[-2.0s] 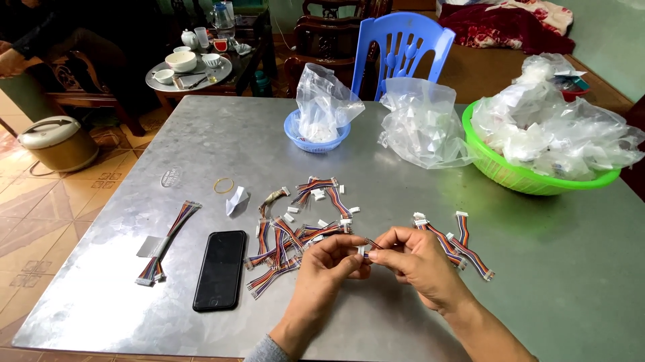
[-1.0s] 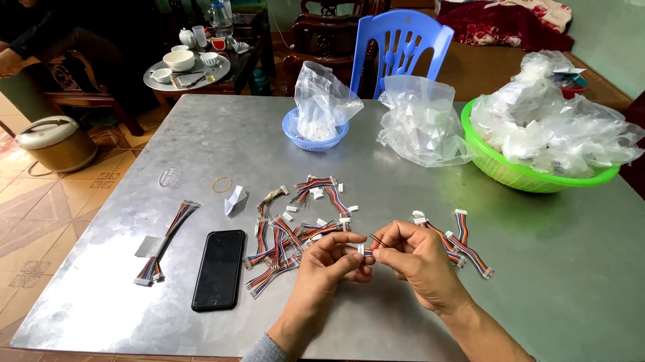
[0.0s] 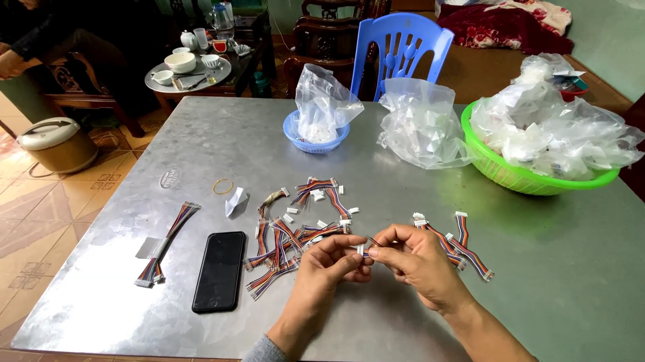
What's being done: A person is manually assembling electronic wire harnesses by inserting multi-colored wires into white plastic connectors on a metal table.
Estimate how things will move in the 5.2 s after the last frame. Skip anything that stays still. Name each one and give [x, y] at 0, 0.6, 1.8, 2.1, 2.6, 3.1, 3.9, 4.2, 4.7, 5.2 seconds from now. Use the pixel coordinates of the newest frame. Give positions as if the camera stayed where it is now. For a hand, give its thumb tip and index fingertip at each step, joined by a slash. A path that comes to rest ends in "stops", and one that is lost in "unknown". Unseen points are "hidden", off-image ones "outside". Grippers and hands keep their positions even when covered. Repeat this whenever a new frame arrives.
multicolored wire harness with white connectors: [375, 251] [374, 254] [376, 254] [376, 254] [374, 255] [374, 256] [373, 256] [374, 256] [395, 245] [407, 254]
left hand: [361, 255]/[364, 241] [364, 249]/[365, 253] [362, 256]/[365, 243] [362, 255]/[365, 243] [359, 256]/[364, 248] [362, 254]/[367, 245] [363, 254]/[372, 245] [361, 255]/[368, 247] [333, 246]/[333, 227] [333, 256]/[340, 244]
right hand: [372, 250]/[376, 256] [366, 260]/[374, 263] [373, 255]/[385, 262] [372, 253]/[380, 258] [373, 250]/[376, 252] [378, 255]/[384, 259] [373, 255]/[380, 259] [369, 259]/[380, 266] [388, 249]/[395, 257] [395, 238]/[397, 237]

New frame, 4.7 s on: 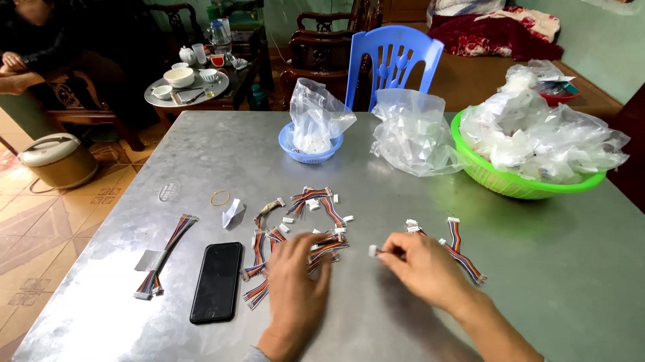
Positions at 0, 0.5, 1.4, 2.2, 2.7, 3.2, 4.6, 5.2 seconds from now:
multicolored wire harness with white connectors: [389, 253] [392, 264] hidden hidden [407, 274] stops
multicolored wire harness with loose ends: [326, 246] [326, 246] [326, 246] [309, 257] [321, 234] [350, 244] [368, 255] [377, 260]
left hand: [328, 256]/[327, 238] [328, 266]/[335, 254] [317, 266]/[324, 253] [302, 260]/[321, 248] [319, 271]/[329, 269] [319, 270]/[322, 261] [369, 282]/[368, 288] [376, 289]/[370, 297]
right hand: [382, 258]/[389, 266] [390, 247]/[392, 245] [359, 239]/[348, 239] [356, 257]/[352, 252] [366, 224]/[362, 229] [384, 243]/[382, 245] [360, 266]/[366, 273] [369, 256]/[377, 259]

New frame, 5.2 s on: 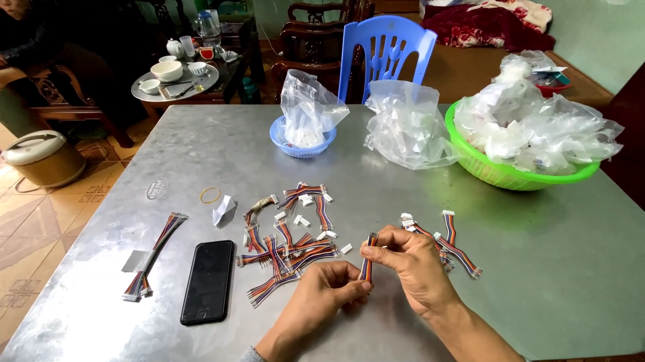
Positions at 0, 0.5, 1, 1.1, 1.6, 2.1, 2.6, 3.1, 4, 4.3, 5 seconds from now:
multicolored wire harness with loose ends: [368, 258] [361, 253] [355, 248] [354, 247] [387, 240] [383, 246] [370, 252] [377, 251] [375, 254] [374, 253] [367, 254]
left hand: [370, 284]/[364, 292] [364, 274]/[361, 281] [353, 261]/[351, 270] [351, 258]/[352, 267] [349, 268]/[343, 238] [351, 267]/[349, 274] [352, 255]/[348, 259] [339, 248]/[341, 245] [344, 254]/[351, 236] [345, 256]/[352, 239] [348, 259]/[350, 248]
right hand: [362, 251]/[370, 253] [374, 235]/[366, 238] [354, 257]/[362, 265] [355, 255]/[362, 263] [378, 232]/[377, 228] [369, 248]/[373, 251] [359, 257]/[356, 257] [362, 257]/[361, 260] [362, 260]/[358, 260] [362, 261]/[361, 263] [355, 260]/[357, 264]

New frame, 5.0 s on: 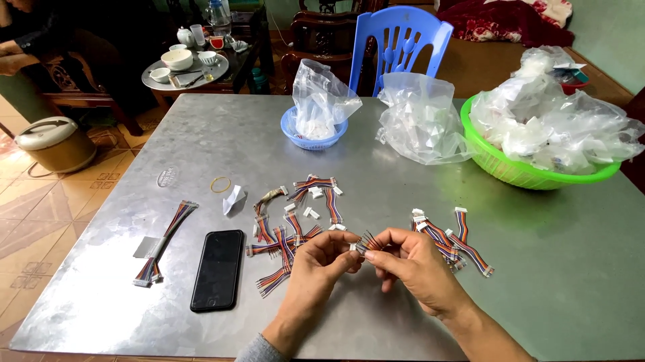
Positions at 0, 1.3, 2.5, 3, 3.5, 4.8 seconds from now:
right hand: [365, 254]/[367, 258] [367, 255]/[368, 256] [376, 255]/[379, 255] [370, 254]/[372, 255] [365, 259]/[367, 260] [376, 254]/[379, 252]

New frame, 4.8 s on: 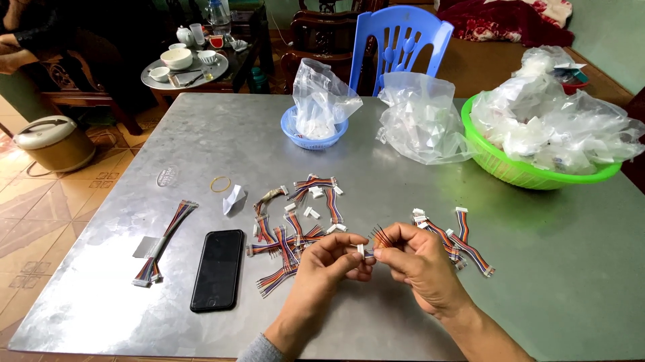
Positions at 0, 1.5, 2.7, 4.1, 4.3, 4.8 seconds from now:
right hand: [377, 254]/[379, 252] [370, 255]/[374, 258] [375, 255]/[389, 261] [378, 254]/[387, 257] [377, 254]/[389, 260] [374, 254]/[381, 260]

